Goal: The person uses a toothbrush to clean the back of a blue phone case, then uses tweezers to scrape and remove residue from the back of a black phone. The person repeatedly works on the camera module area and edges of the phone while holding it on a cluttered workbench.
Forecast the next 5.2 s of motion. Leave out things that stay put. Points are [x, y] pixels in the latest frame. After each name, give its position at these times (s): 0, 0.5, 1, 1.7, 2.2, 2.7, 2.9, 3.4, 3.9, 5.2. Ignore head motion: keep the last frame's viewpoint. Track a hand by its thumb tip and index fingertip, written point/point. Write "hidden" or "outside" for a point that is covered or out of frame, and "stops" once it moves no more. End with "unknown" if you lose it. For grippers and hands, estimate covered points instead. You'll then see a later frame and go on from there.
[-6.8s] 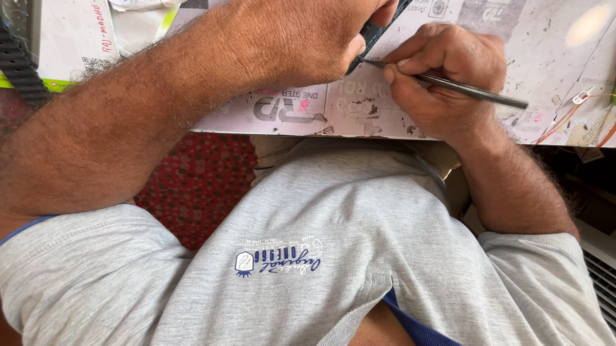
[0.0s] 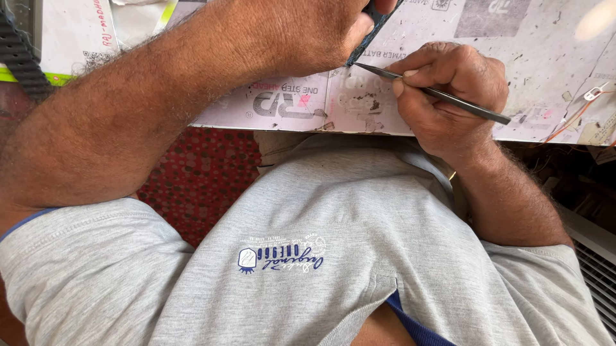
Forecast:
black phone back cover: hidden [380, 19] [397, 6] outside outside outside outside outside outside outside
metal tweezers: [432, 92] [435, 89] [426, 75] [458, 30] [487, 40] [459, 23] [456, 27] [446, 25] [451, 51] [470, 23]
right hand: [399, 69]/[424, 79] [399, 67]/[425, 72] [389, 56]/[400, 55] [422, 6]/[406, 30] [447, 12]/[435, 61] [417, 6]/[404, 22] [425, 12]/[405, 26] [423, 11]/[411, 29] [424, 25]/[429, 63] [432, 7]/[420, 19]

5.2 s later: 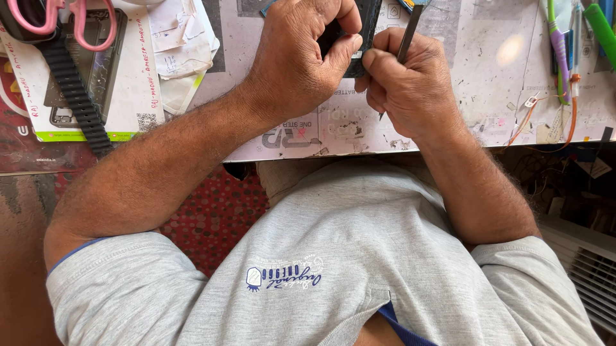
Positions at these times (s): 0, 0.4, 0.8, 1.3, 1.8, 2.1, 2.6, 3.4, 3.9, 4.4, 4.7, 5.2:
left hand: [354, 37]/[344, 37] [356, 37]/[347, 39] [350, 39]/[345, 38] [352, 43]/[348, 42] [352, 33]/[345, 37] [347, 35]/[341, 37] [348, 38]/[344, 39] [349, 34]/[342, 40] [346, 30]/[342, 37] stops
right hand: [370, 54]/[363, 63] [372, 54]/[369, 64] [374, 62]/[363, 65] [366, 66]/[365, 68] [368, 54]/[363, 58] [368, 81]/[360, 63] [368, 70]/[358, 66] [370, 52]/[364, 58] [365, 67]/[364, 64] [364, 61]/[365, 65] [369, 67]/[364, 64] [361, 63]/[364, 66]

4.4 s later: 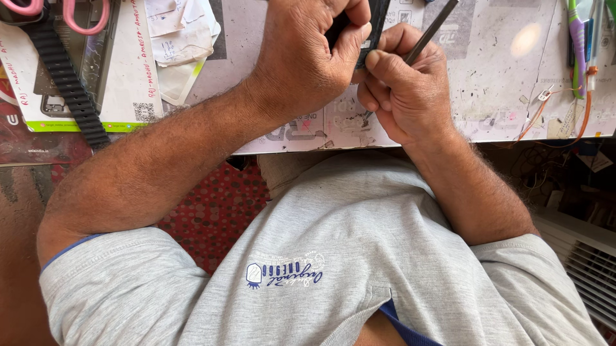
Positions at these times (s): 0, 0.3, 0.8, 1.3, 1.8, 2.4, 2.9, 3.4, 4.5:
black phone back cover: [364, 19] [362, 20] [364, 19] [357, 17] [358, 18] [356, 18] [360, 4] [354, 3] [359, 7]
metal tweezers: [411, 58] [415, 59] [413, 59] [416, 53] [408, 55] [409, 50] [425, 69] [380, 66] [385, 99]
left hand: [360, 19]/[358, 28] [360, 22]/[357, 29] [358, 20]/[360, 27] [361, 16]/[356, 21] [359, 18]/[359, 21] [358, 19]/[357, 22] [345, 5]/[355, 0] [343, 8]/[355, 2] outside
right hand: [377, 54]/[378, 58] [382, 61]/[377, 57] [375, 57]/[377, 59] [388, 48]/[380, 50] [368, 53]/[374, 56] [379, 44]/[375, 53] [379, 52]/[390, 37] [369, 39]/[377, 44] [362, 87]/[371, 85]

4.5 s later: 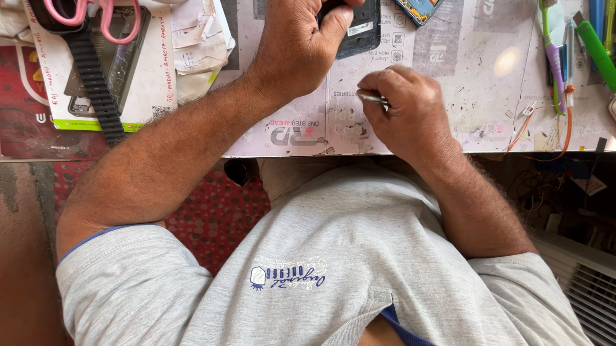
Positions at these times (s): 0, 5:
metal tweezers: [379, 99] [449, 114]
left hand: [350, 8]/[356, 6] [175, 96]/[176, 102]
right hand: [359, 89]/[366, 87] [256, 176]/[230, 119]

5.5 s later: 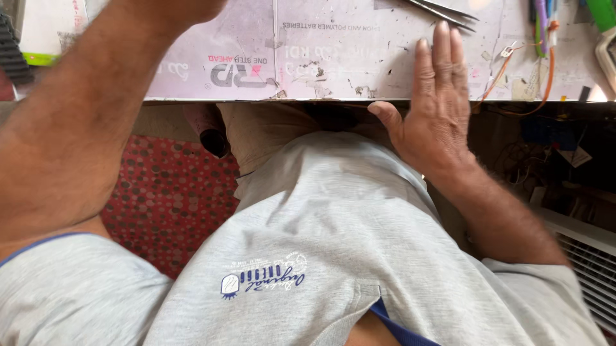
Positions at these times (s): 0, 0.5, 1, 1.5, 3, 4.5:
black phone back cover: hidden hidden [296, 12] outside [299, 25] [308, 31]
metal tweezers: [441, 12] [408, 10] outside outside outside outside
right hand: [351, 112]/[383, 48] [418, 30]/[419, 17] [440, 17]/outside [447, 22]/[445, 13] [467, 19]/[464, 12] [387, 37]/[390, 35]

